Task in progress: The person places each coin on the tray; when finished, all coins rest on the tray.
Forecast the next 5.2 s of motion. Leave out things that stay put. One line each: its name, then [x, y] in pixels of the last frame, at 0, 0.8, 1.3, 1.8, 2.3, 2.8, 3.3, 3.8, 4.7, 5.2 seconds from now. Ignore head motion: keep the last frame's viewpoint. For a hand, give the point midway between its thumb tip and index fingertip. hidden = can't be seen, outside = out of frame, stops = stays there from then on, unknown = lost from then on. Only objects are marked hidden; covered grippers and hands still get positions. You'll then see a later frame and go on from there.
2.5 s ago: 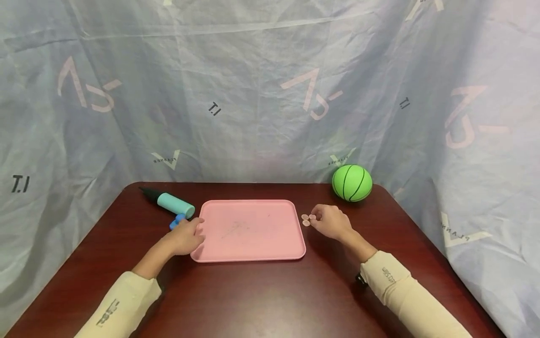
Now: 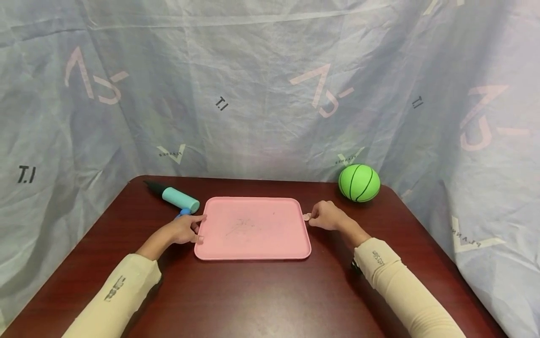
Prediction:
small copper-colored coin: [306, 218] [305, 215] [298, 208] [275, 217] [265, 218] [251, 217] [234, 211] [227, 208] [222, 209] [222, 209]
right hand: [314, 221] [309, 218] [300, 209] [279, 217] [268, 220] [255, 218] [238, 213] [231, 208] [240, 209] [281, 207]

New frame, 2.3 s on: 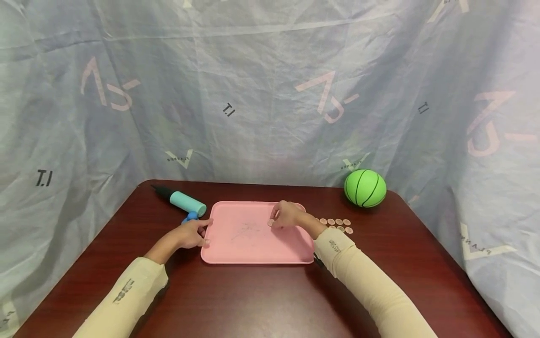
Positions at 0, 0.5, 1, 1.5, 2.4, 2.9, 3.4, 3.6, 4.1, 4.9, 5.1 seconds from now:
small copper-colored coin: [271, 223] [257, 221] [240, 215] [233, 212] [228, 213] stops
right hand: [274, 224] [260, 222] [243, 217] [237, 212] [246, 213] [287, 212] [323, 218] [322, 218] [319, 220] stops

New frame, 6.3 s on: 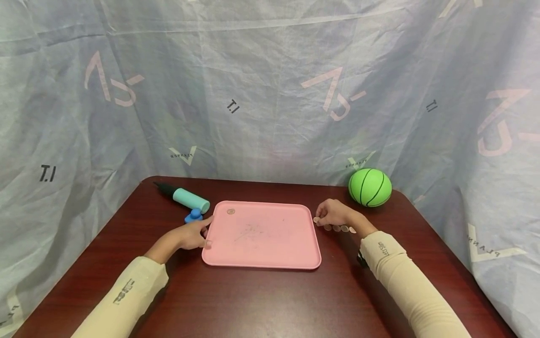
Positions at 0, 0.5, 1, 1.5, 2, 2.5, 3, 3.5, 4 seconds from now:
small copper-colored coin: [316, 220] [307, 207] [284, 206] [270, 215] [261, 214] [248, 213] [243, 213] stops
right hand: [319, 222] [309, 209] [287, 209] [274, 215] [264, 215] [251, 214] [246, 213] stops

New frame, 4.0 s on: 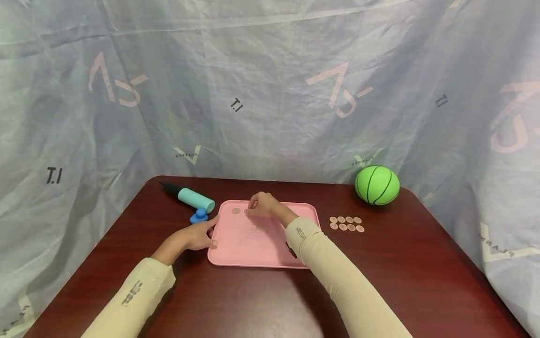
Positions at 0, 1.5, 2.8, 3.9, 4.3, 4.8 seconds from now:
small copper-colored coin: [333, 226] [333, 226] [333, 227] [331, 227] [329, 226] [320, 220]
right hand: [251, 212] [319, 216] [337, 227] [335, 229] [333, 228] [322, 221]

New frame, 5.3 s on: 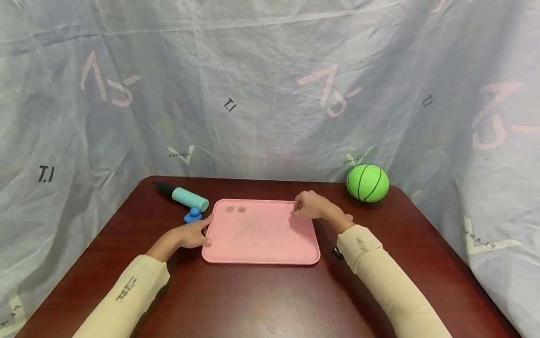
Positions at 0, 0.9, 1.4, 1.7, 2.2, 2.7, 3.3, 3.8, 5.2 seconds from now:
small copper-colored coin: [293, 214] [268, 213] [259, 210] [257, 211] stops
right hand: [297, 214] [272, 215] [261, 211] [259, 212] [260, 210] [258, 210] [263, 211] [289, 204] [328, 217]

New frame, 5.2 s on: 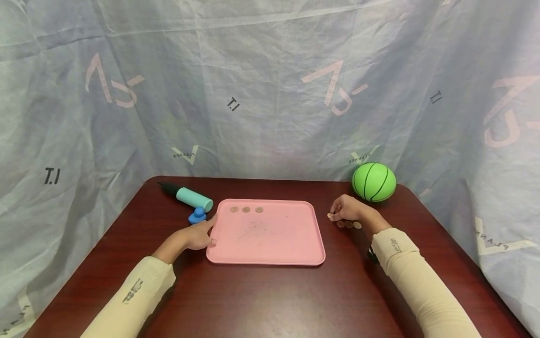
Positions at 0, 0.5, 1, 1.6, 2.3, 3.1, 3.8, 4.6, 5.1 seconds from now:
small copper-colored coin: [331, 216] [329, 215] [329, 214] [325, 213] [306, 207] [280, 213] [271, 211] stops
right hand: [334, 217] [334, 216] [332, 217] [328, 215] [308, 207] [283, 213] [274, 211] [274, 211] [279, 209]

